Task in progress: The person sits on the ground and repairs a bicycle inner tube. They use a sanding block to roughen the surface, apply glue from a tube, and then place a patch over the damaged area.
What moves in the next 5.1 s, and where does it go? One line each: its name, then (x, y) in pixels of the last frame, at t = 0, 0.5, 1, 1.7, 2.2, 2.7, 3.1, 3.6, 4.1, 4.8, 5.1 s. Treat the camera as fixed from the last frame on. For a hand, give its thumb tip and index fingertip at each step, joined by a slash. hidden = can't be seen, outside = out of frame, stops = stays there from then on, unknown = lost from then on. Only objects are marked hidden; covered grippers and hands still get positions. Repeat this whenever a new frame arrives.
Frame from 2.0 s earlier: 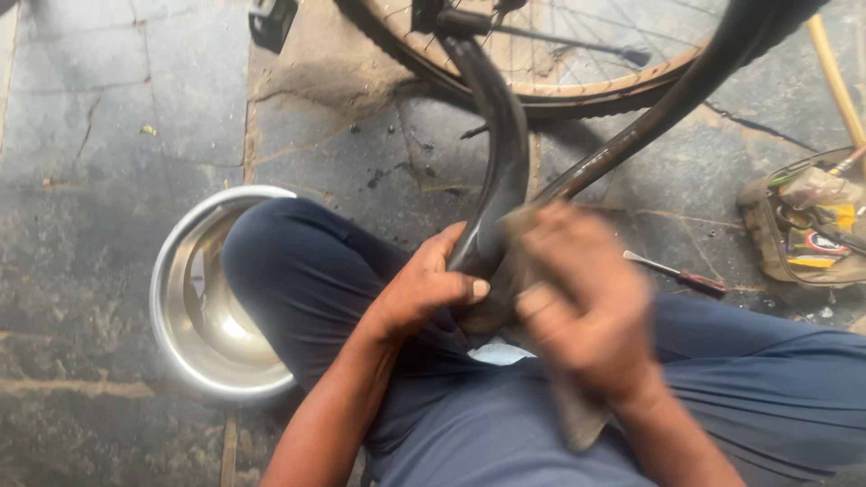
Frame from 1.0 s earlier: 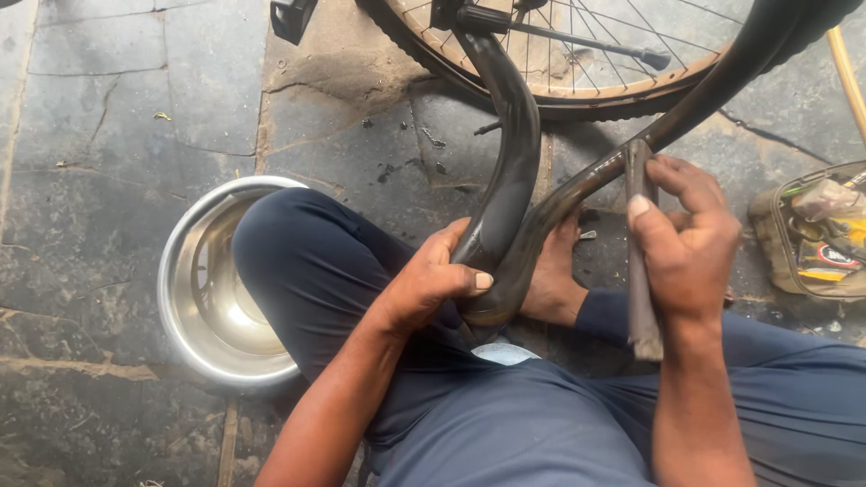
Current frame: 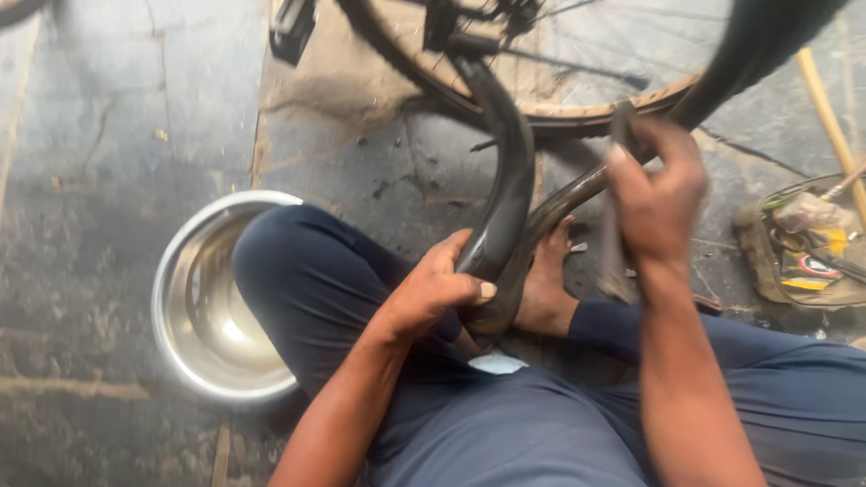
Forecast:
black bicycle inner tube: (509, 200) (500, 222) (507, 224) (536, 182) (538, 176) (540, 192) (540, 224) (512, 218) (547, 222) (470, 231) (478, 236)
flat brown sanding block: (616, 203) (523, 224) (535, 182) (573, 303) (550, 307) (637, 244) (585, 165) (619, 138) (724, 242) (813, 330) (772, 315)
left hand: (487, 288)/(503, 240) (498, 285)/(522, 240) (506, 288)/(528, 240) (497, 273)/(524, 229) (502, 279)/(524, 231) (507, 278)/(528, 240) (516, 302)/(530, 256) (492, 296)/(510, 255) (507, 281)/(519, 258) (462, 307)/(463, 262) (466, 313)/(469, 271)
right hand: (613, 151)/(628, 122) (528, 159)/(541, 129) (545, 133)/(559, 100) (585, 222)/(595, 183) (553, 246)/(561, 195) (635, 207)/(645, 171) (577, 127)/(597, 105) (630, 113)/(644, 83) outside (828, 285)/(848, 287) (720, 286)/(746, 287)

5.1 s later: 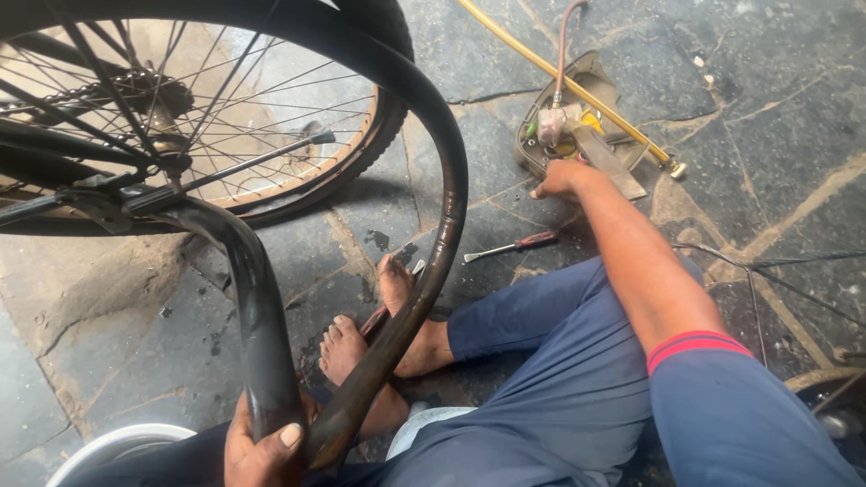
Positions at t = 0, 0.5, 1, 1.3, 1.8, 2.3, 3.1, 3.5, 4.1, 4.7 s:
black bicycle inner tube: (265, 345) (286, 323) (272, 326) (254, 350) (228, 341) (215, 345) (231, 341) (225, 345) (215, 364) (225, 362)
red and yellow glue tube: hidden hidden hidden hidden hidden (581, 94) (345, 319) (341, 294) (273, 311) (275, 311)
left hand: (291, 430)/(290, 373) (317, 406)/(307, 356) (289, 404)/(310, 345) (280, 429)/(303, 356) (251, 429)/(279, 366) (240, 432)/(268, 366) (256, 423)/(272, 359) (249, 429)/(278, 362) (234, 453)/(268, 369) (247, 447)/(276, 385)
right hand: (533, 194)/(553, 179) (590, 133)/(592, 127) (569, 146)/(551, 119) (545, 152)/(541, 128) (542, 166)/(545, 154) (555, 157)/(564, 152) (341, 324)/(317, 321) (337, 311)/(323, 286) (276, 295)/(266, 287) (276, 289)/(272, 289)

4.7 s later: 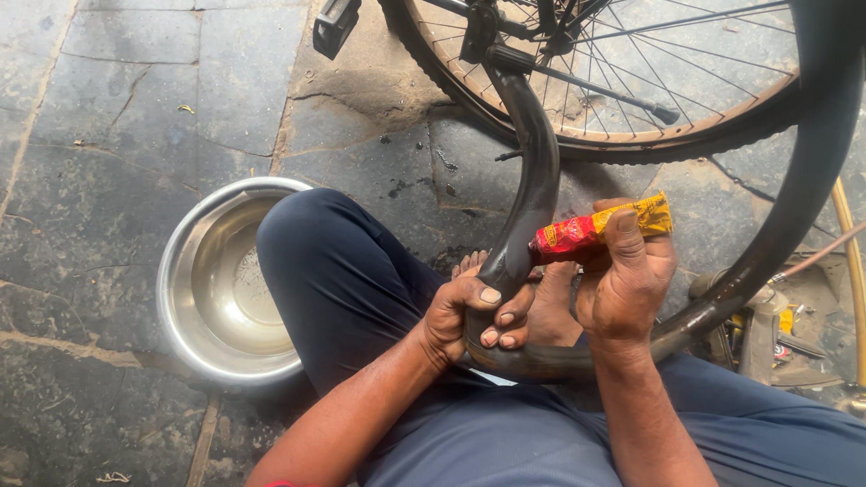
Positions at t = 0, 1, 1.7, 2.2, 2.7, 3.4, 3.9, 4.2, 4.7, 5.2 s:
black bicycle inner tube: (526, 227) (526, 225) (526, 227) (528, 227) (527, 228) (529, 225) (529, 224) (523, 221) (525, 234) (508, 208)
red and yellow glue tube: (599, 227) (596, 251) (605, 245) (602, 245) (610, 256) (598, 257) (595, 262) (594, 268) (674, 248) (736, 330)
left hand: (488, 296)/(534, 275) (491, 296)/(532, 274) (493, 294)/(530, 276) (496, 297)/(529, 277) (495, 297)/(531, 272) (498, 297)/(529, 274) (499, 299)/(529, 274) (492, 298)/(534, 273) (497, 296)/(544, 258) (474, 264)/(528, 231)
right hand: (634, 216)/(607, 211) (592, 239)/(599, 232) (633, 223)/(613, 226) (632, 224)/(614, 225) (617, 242)/(606, 241) (608, 241)/(600, 238) (601, 250)/(595, 247) (602, 255)/(595, 248) (714, 237)/(680, 239) (772, 319)/(732, 325)

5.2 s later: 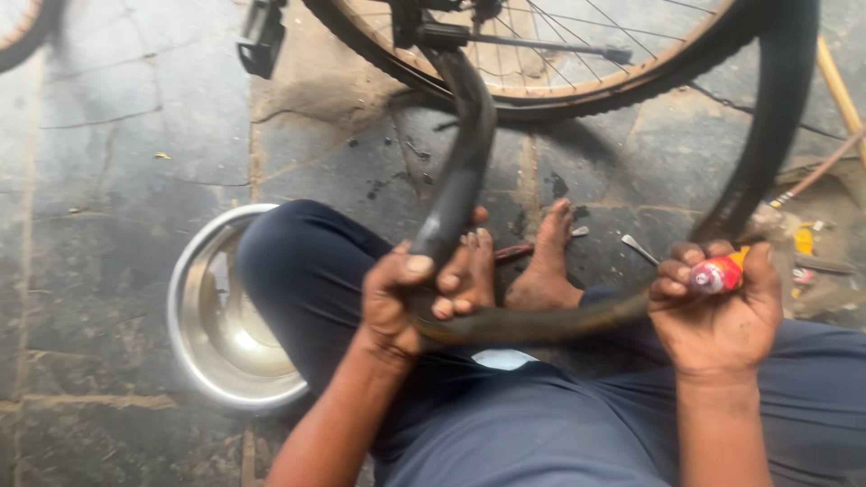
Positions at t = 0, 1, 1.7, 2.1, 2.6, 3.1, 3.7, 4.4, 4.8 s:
black bicycle inner tube: (455, 196) (438, 212) (393, 206) stops
flat brown sanding block: (769, 280) (769, 280) (769, 280) (769, 280) (769, 280) (783, 279) (831, 244) (794, 227) (794, 227)
red and yellow glue tube: (724, 272) (643, 285) (559, 325) (530, 289) (520, 296) (519, 296) (513, 285) (516, 285) (533, 283)
pinkish air hose with plastic-wrapped joint: (781, 202) (781, 202) (781, 202) (791, 196) outside outside stops
left hand: (418, 266)/(476, 217) (476, 338)/(437, 257) (576, 345)/(583, 303) (542, 297)/(542, 268) (529, 305)/(536, 271) (527, 305)/(536, 271) (516, 296)/(528, 256) (512, 300)/(538, 259) (537, 296)/(549, 259)
right hand: (761, 253)/(719, 267) (670, 276)/(638, 270) (587, 332)/(560, 325) (742, 223)/(742, 216) (817, 255)/(832, 254) (767, 262)/(798, 235) (779, 277)/(780, 284) (809, 278)/(813, 278) (758, 289)/(790, 281)

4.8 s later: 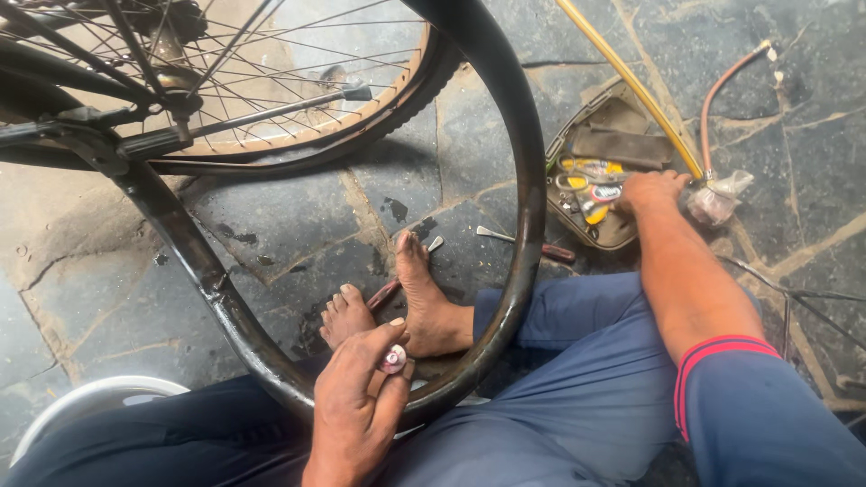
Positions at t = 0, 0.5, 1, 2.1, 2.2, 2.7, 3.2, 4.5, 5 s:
thin small stick: hidden hidden hidden (405, 351) (405, 352) (407, 347) (423, 339) (413, 359) (406, 369)
left hand: (405, 367)/(396, 328) (403, 369)/(396, 327) (413, 374)/(412, 330) (410, 366)/(399, 335) (411, 366)/(400, 335) (409, 357)/(400, 334) (407, 352)/(400, 338) (422, 358)/(407, 343) (425, 362)/(408, 346)
right hand: (618, 207)/(638, 188) (623, 201)/(635, 187) (607, 208)/(632, 201) (424, 347)/(426, 333) (424, 346)/(425, 333) (422, 345)/(423, 341) (426, 342)/(423, 336) (423, 356)/(423, 350) (411, 371)/(410, 364)

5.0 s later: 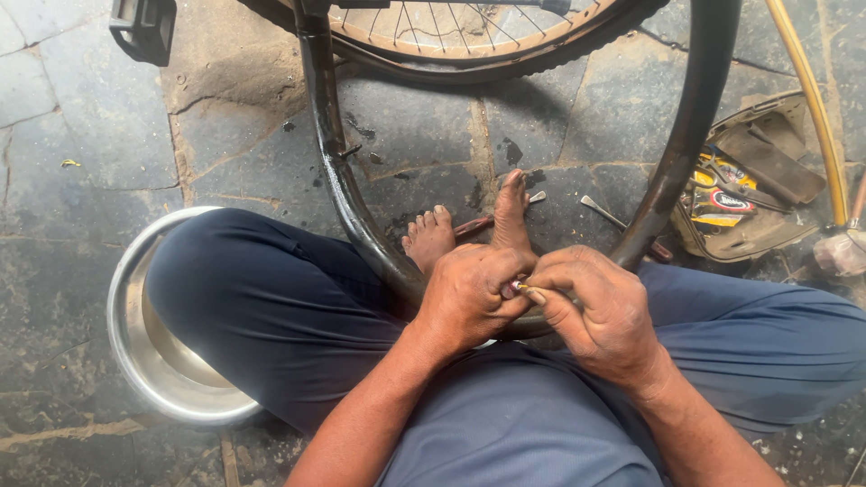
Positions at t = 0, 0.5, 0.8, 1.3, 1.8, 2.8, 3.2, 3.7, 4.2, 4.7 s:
red and yellow glue tube: (511, 288) (504, 288) (502, 284) (489, 256) (483, 252) (468, 238) (464, 244) (473, 251) (464, 245) (531, 268)
metal scissors: (739, 188) (739, 188) (739, 188) (739, 188) (715, 206) (555, 248) (462, 271) (502, 299) (471, 357) (504, 342)
left hand: (540, 291)/(529, 270) (519, 292)/(514, 277) (521, 282)/(514, 269) (526, 263)/(520, 240) (525, 264)/(523, 228) (510, 237)/(508, 228) (500, 237)/(500, 227) (505, 244)/(515, 237) (485, 210)/(486, 210) (545, 204)/(549, 209)
right hand: (536, 290)/(540, 283) (527, 293)/(540, 285) (545, 269)/(549, 265) (714, 193)/(749, 174) (729, 187)/(757, 168) (635, 245)/(630, 211) (599, 360)/(569, 310) (519, 283)/(541, 223) (600, 232)/(584, 219) (567, 220)/(558, 192)

